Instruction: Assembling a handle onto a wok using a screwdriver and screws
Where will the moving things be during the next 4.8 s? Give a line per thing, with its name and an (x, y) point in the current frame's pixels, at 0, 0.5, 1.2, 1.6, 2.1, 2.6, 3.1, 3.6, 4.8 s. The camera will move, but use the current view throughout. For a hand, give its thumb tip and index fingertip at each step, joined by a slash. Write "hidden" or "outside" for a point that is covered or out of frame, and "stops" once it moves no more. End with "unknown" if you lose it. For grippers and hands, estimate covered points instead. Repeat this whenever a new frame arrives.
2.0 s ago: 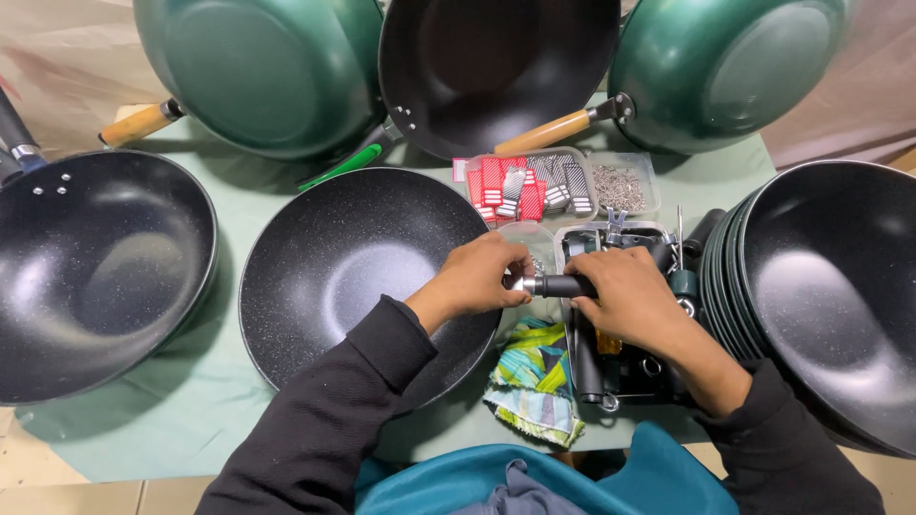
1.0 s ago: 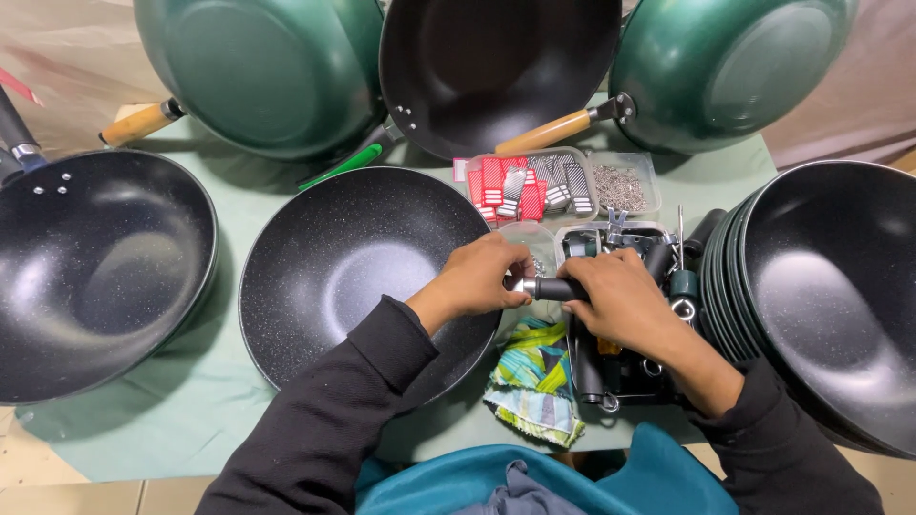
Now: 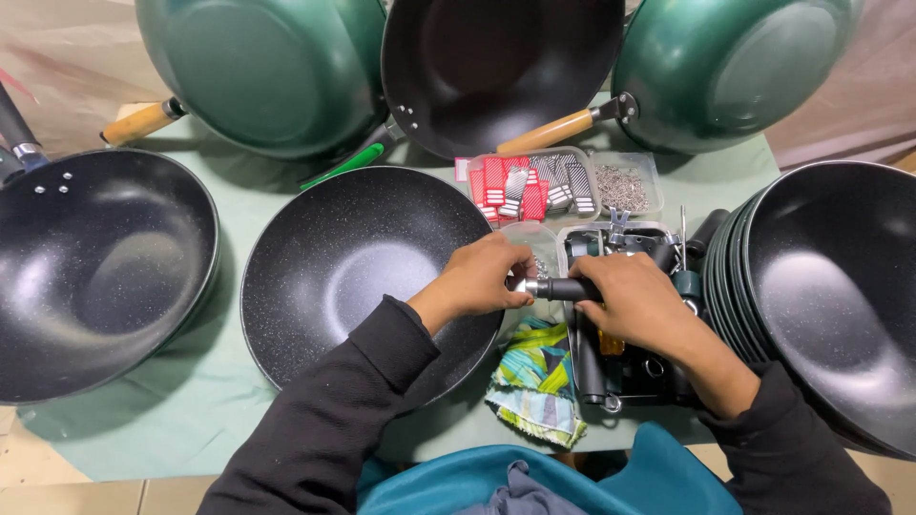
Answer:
left hand: (529, 301)/(526, 279) (528, 299)/(525, 280) (529, 294)/(525, 273) (529, 295)/(526, 273) (525, 294)/(525, 273) (522, 292)/(525, 272) (524, 280)/(525, 271) (527, 294)/(523, 275) (534, 296)/(533, 271)
right hand: (581, 307)/(576, 279) (577, 306)/(573, 278) (577, 297)/(573, 269) (577, 298)/(572, 272) (574, 301)/(573, 273) (575, 300)/(571, 273) (567, 301)/(568, 275) (571, 301)/(570, 273) (561, 302)/(562, 271)

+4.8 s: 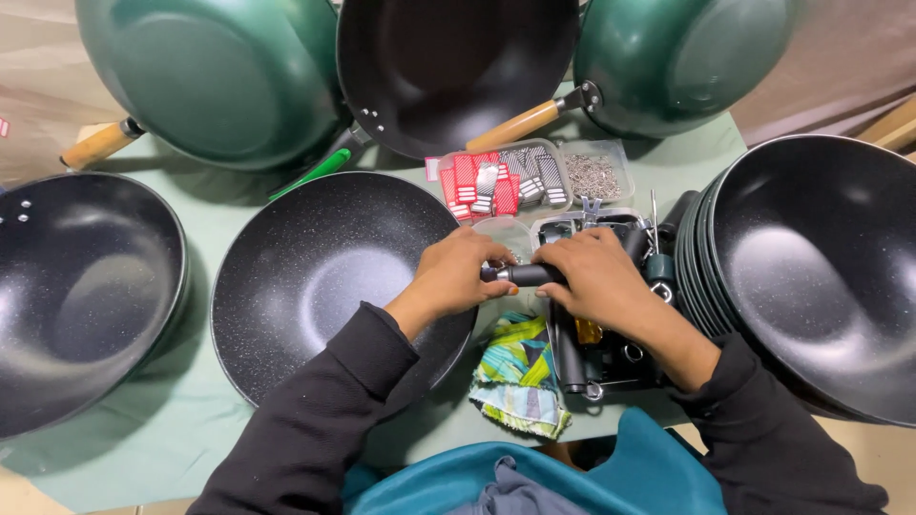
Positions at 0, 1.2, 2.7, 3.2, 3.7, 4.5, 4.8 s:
black tubular wok handle: (547, 275) (551, 252) (548, 249) stops
green end cap with long eye bolt: (660, 267) hidden (656, 249) (652, 227) (633, 214) stops
left hand: (511, 290)/(508, 266) (501, 272)/(501, 251) stops
right hand: (538, 294)/(538, 264) (653, 265)/(653, 259) (618, 276)/(619, 246) (644, 226)/(659, 190) (647, 208)/(647, 181) (609, 212)/(639, 193) (602, 214)/(635, 196)

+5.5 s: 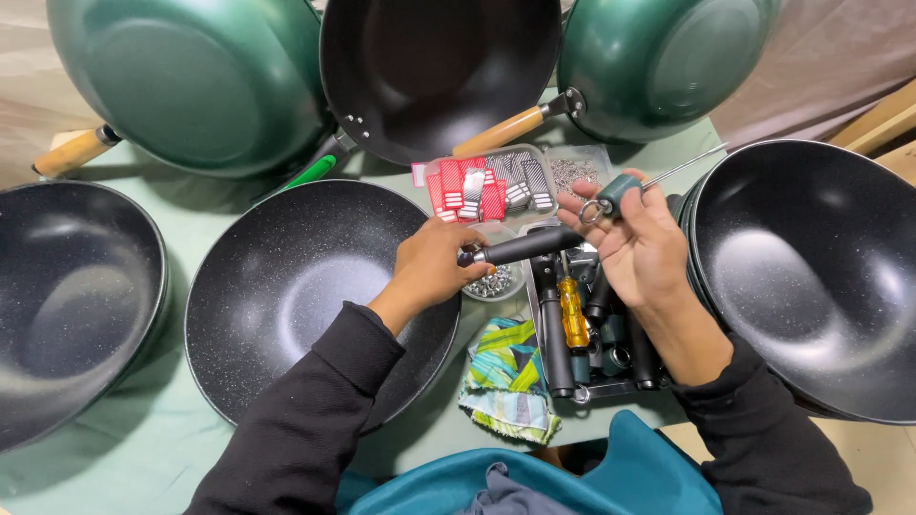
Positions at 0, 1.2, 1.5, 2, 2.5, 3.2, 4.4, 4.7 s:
green end cap with long eye bolt: (618, 195) (704, 197) (709, 202) (659, 207) (645, 207) (643, 207) (589, 233) (594, 234)
right hand: (634, 189)/(629, 177) (712, 239)/(678, 205) (708, 215)/(696, 216) (656, 228)/(639, 226) (646, 226)/(630, 226) (642, 224)/(629, 224) (588, 248)/(583, 215) (581, 251)/(580, 215)

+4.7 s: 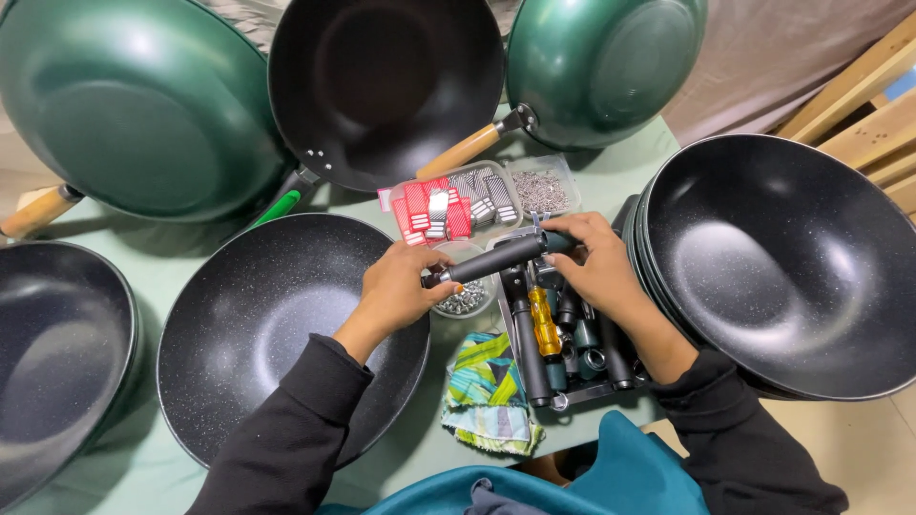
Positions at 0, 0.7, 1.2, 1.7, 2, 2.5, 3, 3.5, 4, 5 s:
right hand: (548, 258)/(543, 223) (558, 239)/(577, 213) (555, 233)/(556, 226) (551, 237)/(553, 238) (553, 234)/(555, 239) (556, 233)/(559, 235) (556, 233)/(555, 232) (553, 236)/(555, 226) (554, 235)/(550, 219) (556, 238)/(552, 228)

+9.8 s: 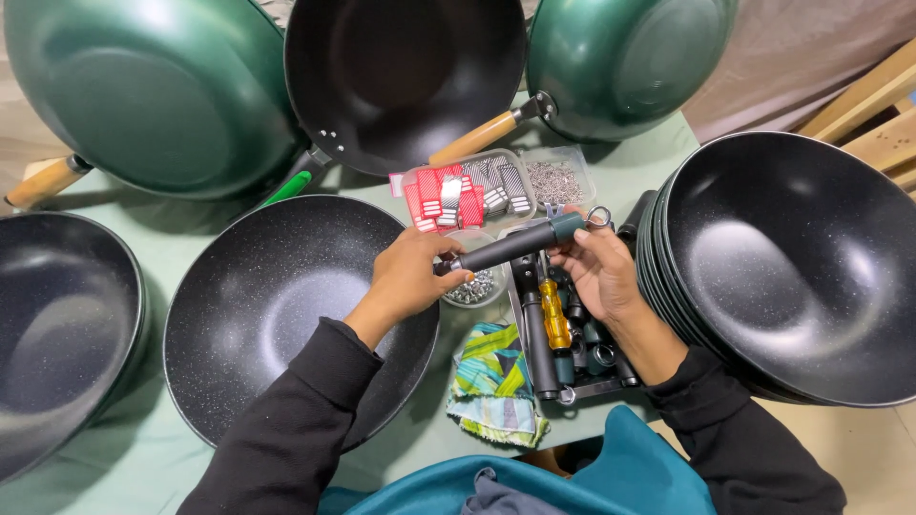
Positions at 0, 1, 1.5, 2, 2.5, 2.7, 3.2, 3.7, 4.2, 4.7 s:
left hand: (465, 274)/(460, 254) (465, 275)/(460, 254) (465, 275)/(460, 254) (465, 274)/(460, 254) (466, 274)/(461, 254) (465, 275)/(460, 254) (464, 275)/(461, 254) (464, 275)/(461, 254) (498, 282)/(472, 243) (562, 248)/(558, 214)
right hand: (575, 229)/(566, 214) (572, 230)/(573, 221) (577, 227)/(576, 218) (575, 229)/(573, 220) (575, 229)/(575, 225) (579, 227)/(571, 213) (578, 229)/(573, 222) (582, 224)/(573, 224) (574, 225)/(573, 232) (579, 224)/(576, 231)

